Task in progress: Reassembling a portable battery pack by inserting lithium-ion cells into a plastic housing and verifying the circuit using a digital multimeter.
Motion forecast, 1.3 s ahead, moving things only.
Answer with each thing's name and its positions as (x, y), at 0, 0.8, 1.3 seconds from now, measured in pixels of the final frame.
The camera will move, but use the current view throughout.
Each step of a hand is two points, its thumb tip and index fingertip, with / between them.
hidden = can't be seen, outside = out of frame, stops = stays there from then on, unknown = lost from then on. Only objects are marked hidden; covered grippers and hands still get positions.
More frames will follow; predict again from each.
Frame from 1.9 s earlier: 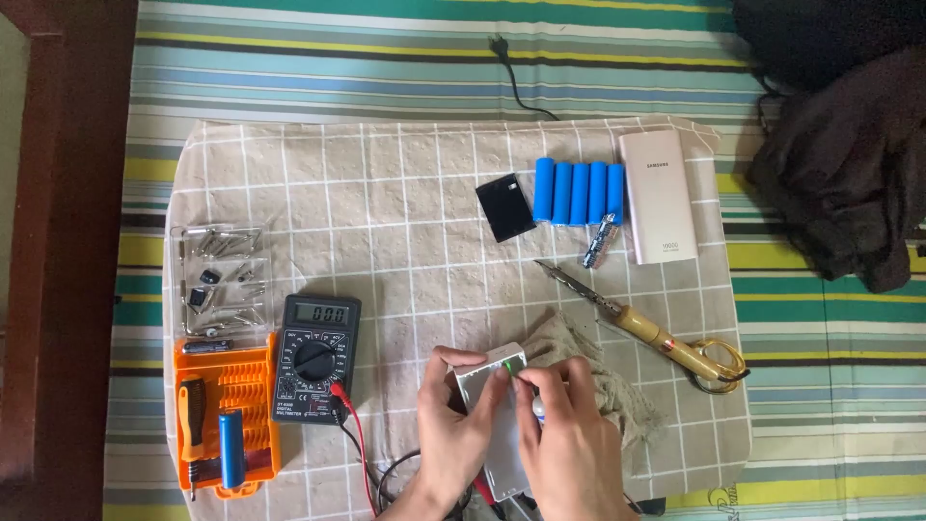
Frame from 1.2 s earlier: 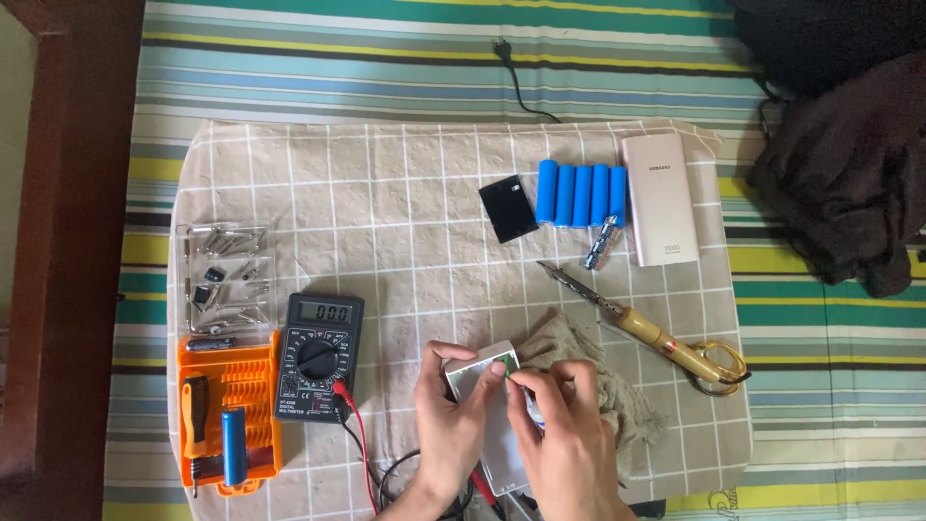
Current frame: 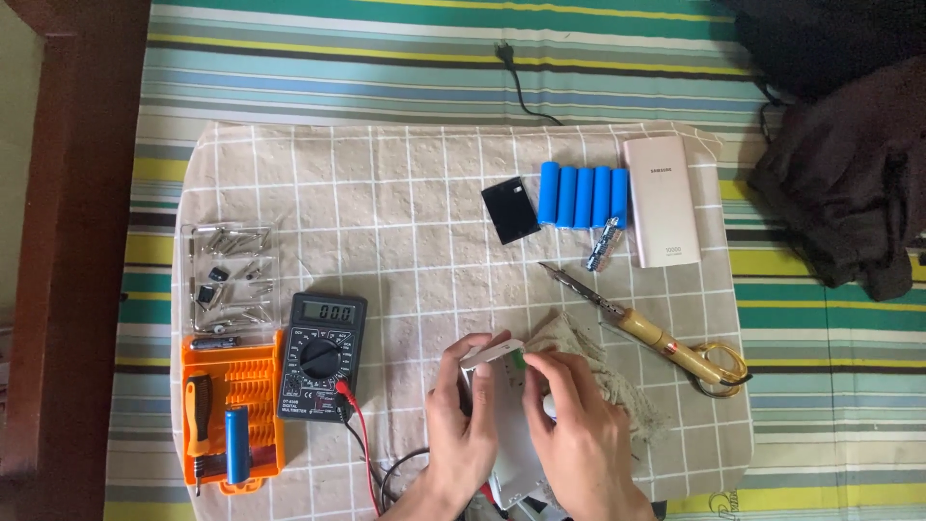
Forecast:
left hand: (482, 366)/(490, 338) (466, 401)/(474, 344) (475, 390)/(480, 343)
right hand: (528, 375)/(529, 359) (509, 388)/(512, 374) (509, 383)/(524, 372)

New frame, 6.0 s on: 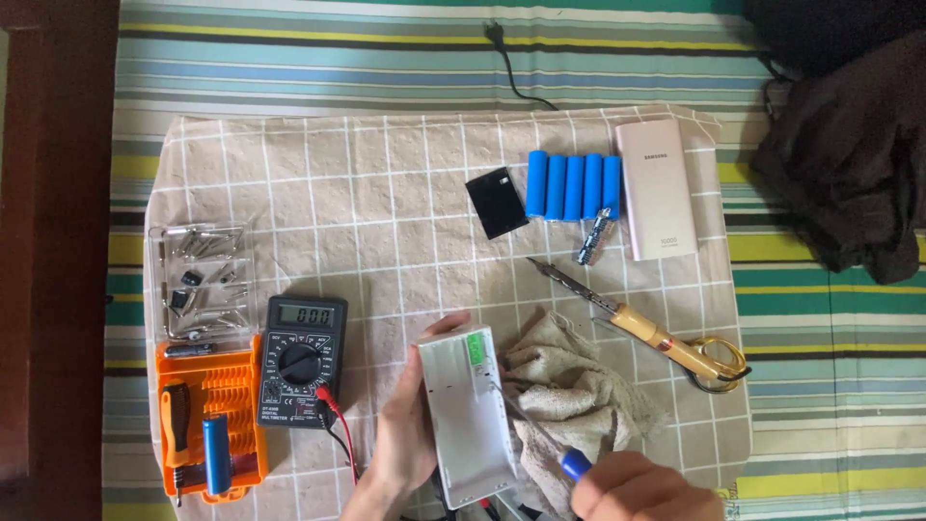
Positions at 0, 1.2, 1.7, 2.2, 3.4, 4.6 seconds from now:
white plastic battery housing: (467, 417) (460, 418) (446, 416) (458, 422) (468, 422) (476, 428)
small green plastic insert: (476, 349) (468, 345) (433, 345) (430, 360) (508, 379) (491, 359)
blue-handled screwdriver: hidden (520, 458) hidden hidden (573, 408) (534, 388)
left hand: (412, 345)/(466, 320) (402, 340)/(466, 325) (401, 334)/(474, 336) (409, 350)/(470, 339) (411, 367)/(468, 342) (427, 358)/(483, 336)

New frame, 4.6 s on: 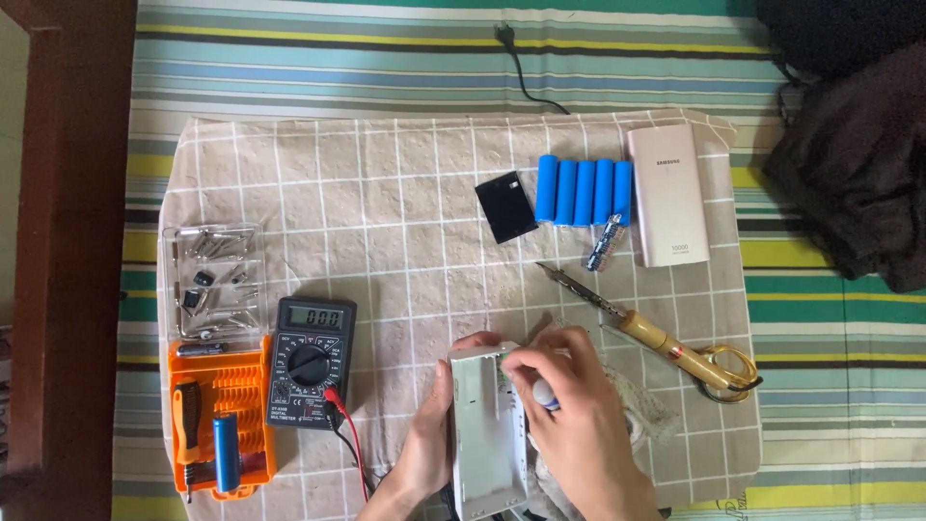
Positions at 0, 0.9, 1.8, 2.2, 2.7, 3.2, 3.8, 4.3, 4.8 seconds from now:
white plastic battery housing: (488, 431) (485, 433) (479, 437) (415, 449) (399, 463) (393, 468) (457, 447) (501, 428) (504, 409)
small green plastic insert: (503, 363) (511, 381) hidden hidden hidden hidden (474, 406) (505, 359) hidden
blue-handled screwdriver: (547, 394) (589, 404) (582, 397) (572, 390) (570, 391) (566, 388) (604, 440) (554, 447) (548, 417)
left hand: (441, 361)/(496, 339) (510, 389)/(500, 390) (507, 398)/(510, 388) (399, 435)/(439, 412) (392, 431)/(422, 439) (413, 427)/(431, 433) (474, 398)/(467, 369) (488, 390)/(476, 333) (516, 446)/(495, 335)
right hand: (511, 379)/(513, 364) (547, 379)/(550, 372) (546, 379)/(543, 372) (536, 377)/(538, 368) (533, 377)/(537, 369) (529, 376)/(532, 367) (557, 408)/(553, 411) (521, 412)/(525, 374) (502, 416)/(517, 362)

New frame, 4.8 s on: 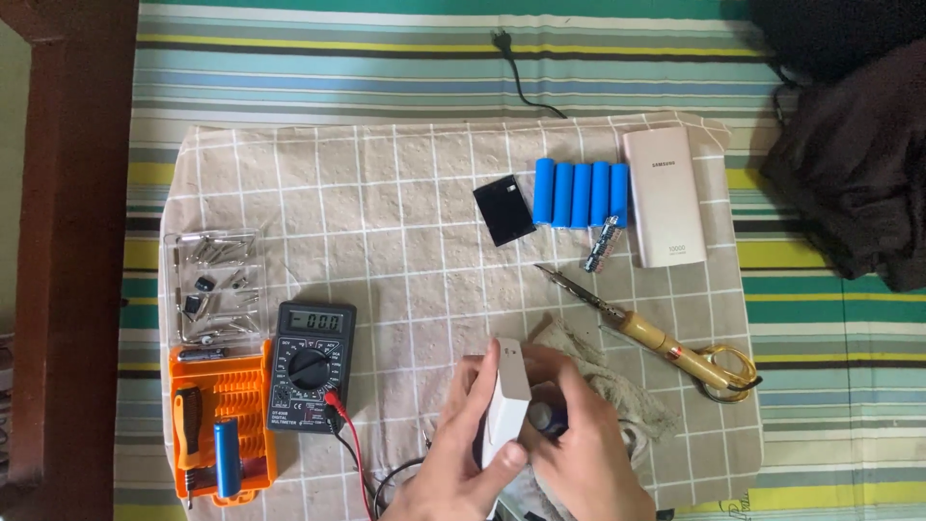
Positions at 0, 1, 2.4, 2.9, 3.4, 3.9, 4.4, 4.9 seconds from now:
white plastic battery housing: (503, 410) (510, 427) (458, 402) (459, 404) (461, 406) (454, 402) (459, 402) (466, 407)
small green plastic insert: hidden hidden (531, 461) (527, 469) (523, 476) (519, 483) (575, 478) (588, 448)
blue-handled screwdriver: (547, 417) (629, 443) (672, 503) (644, 489) (653, 457) (638, 458) (650, 499) (657, 471)
left hand: (514, 445)/(494, 336) (516, 416)/(516, 389) (416, 389)/(428, 323) (403, 378)/(428, 324) (405, 376)/(428, 322) (401, 374)/(425, 320) (410, 376)/(409, 330) (419, 379)/(417, 335)
right hand: (502, 417)/(515, 363) (722, 501)/outside (625, 501)/(655, 509) (517, 487)/(526, 440) (549, 470)/(530, 449) (538, 483)/(552, 488) (574, 485)/(600, 493) (590, 456)/(599, 460)

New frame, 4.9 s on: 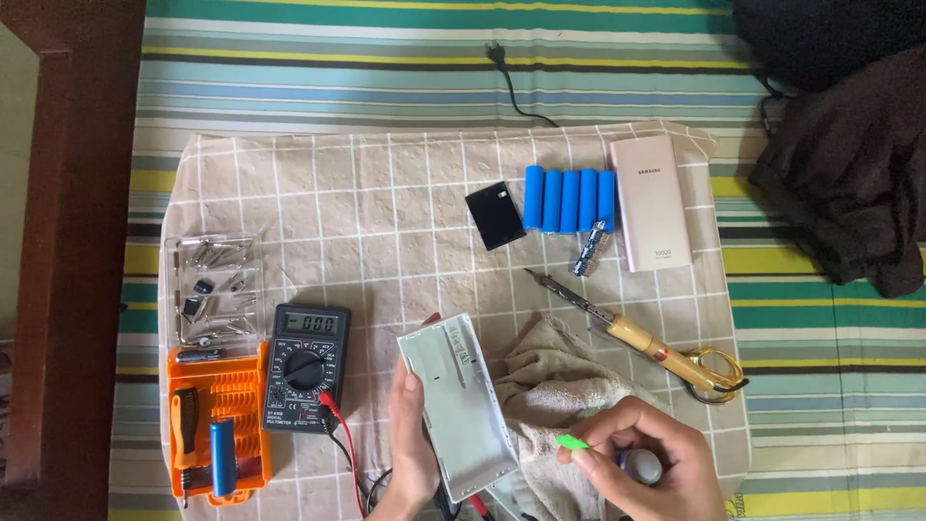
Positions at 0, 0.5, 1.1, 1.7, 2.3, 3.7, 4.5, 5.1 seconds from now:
white plastic battery housing: (457, 407) (470, 414) (486, 426) (493, 424) (488, 422) (487, 413) (486, 412) (492, 426)
small green plastic insert: (572, 443) (574, 427) (544, 414) hidden hidden (505, 447) (521, 479) (516, 365)
blue-handled screwdriver: (638, 465) (638, 471) (613, 453) (543, 431) (568, 453) (558, 481) (635, 433) (592, 410)
left hand: (410, 378)/(410, 337) (427, 391)/(420, 353) (456, 413)/(464, 352) (487, 429)/(492, 362) (488, 400)/(491, 360) (450, 358)/(474, 332) (454, 361)/(459, 338) (507, 390)/(491, 379)
right hand: (574, 451)/(584, 455) (578, 443)/(601, 462) (552, 427)/(556, 412) (509, 390)/(518, 391) (520, 410)/(521, 406) (511, 461)/(524, 460) (517, 478)/(534, 470) (544, 396)/(513, 371)

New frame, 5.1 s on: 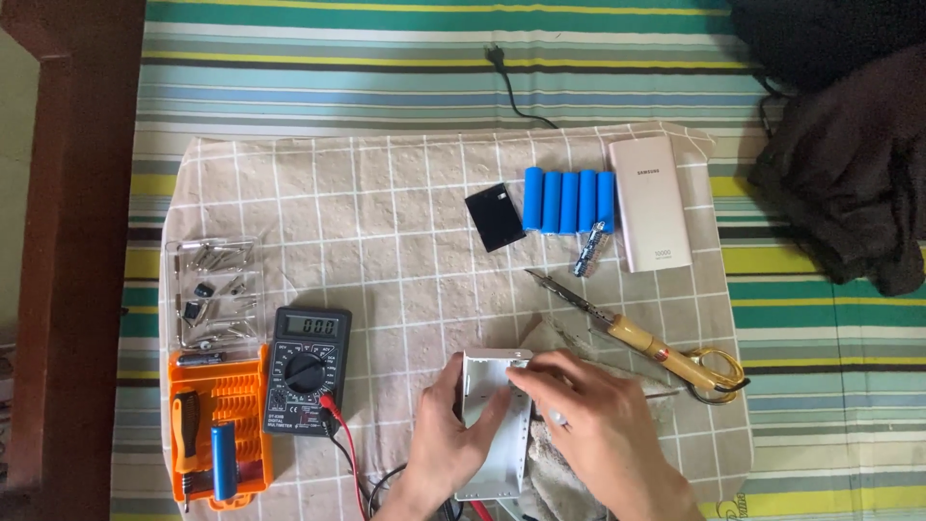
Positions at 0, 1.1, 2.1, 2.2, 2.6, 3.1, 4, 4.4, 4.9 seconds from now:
small green plastic insert: (517, 365) (509, 376) (509, 382) (508, 382) (510, 387) (504, 385) (509, 373) stops
blue-handled screwdriver: (593, 410) (583, 425) (615, 442) (593, 438) (553, 405) (538, 414) (575, 432) (570, 430) (565, 428)
left hand: (508, 390)/(492, 379) (513, 388)/(487, 376) (510, 393)/(492, 383) (506, 393)/(496, 384) (506, 391)/(498, 373) (505, 395)/(483, 387) (483, 384)/(484, 352) stops
right hand: (545, 395)/(514, 371) (530, 399)/(517, 370) (528, 426)/(521, 393) (531, 410)/(541, 381) (515, 381)/(509, 358) (514, 388)/(503, 362) (539, 431)/(518, 363) (535, 420)/(514, 364) (533, 424)/(511, 366)

